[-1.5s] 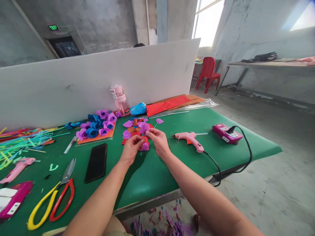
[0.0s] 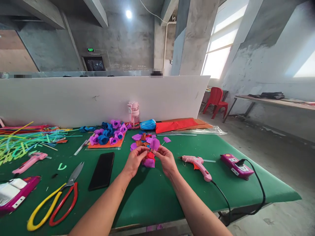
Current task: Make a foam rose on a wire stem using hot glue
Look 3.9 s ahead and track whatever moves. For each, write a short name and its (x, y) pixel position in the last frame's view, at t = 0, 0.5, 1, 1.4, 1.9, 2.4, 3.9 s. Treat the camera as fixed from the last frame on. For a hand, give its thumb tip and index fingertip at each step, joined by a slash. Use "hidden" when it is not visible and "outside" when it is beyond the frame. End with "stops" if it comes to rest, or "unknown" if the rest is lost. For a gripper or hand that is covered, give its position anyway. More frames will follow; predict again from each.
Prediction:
purple foam rose on a wire stem: (154, 145) (149, 148) (148, 150) (148, 150) (149, 150) (148, 150) (149, 144)
left hand: (150, 152)/(150, 150) (147, 152)/(147, 151) (148, 153)/(150, 150) (149, 153)/(149, 151) (149, 154)/(149, 152) (149, 154)/(148, 154) (145, 148)/(143, 150)
right hand: (152, 152)/(152, 148) (150, 157)/(150, 154) (150, 158)/(149, 155) (150, 158)/(150, 156) (150, 158)/(151, 155) (149, 158)/(150, 156) (153, 152)/(154, 150)

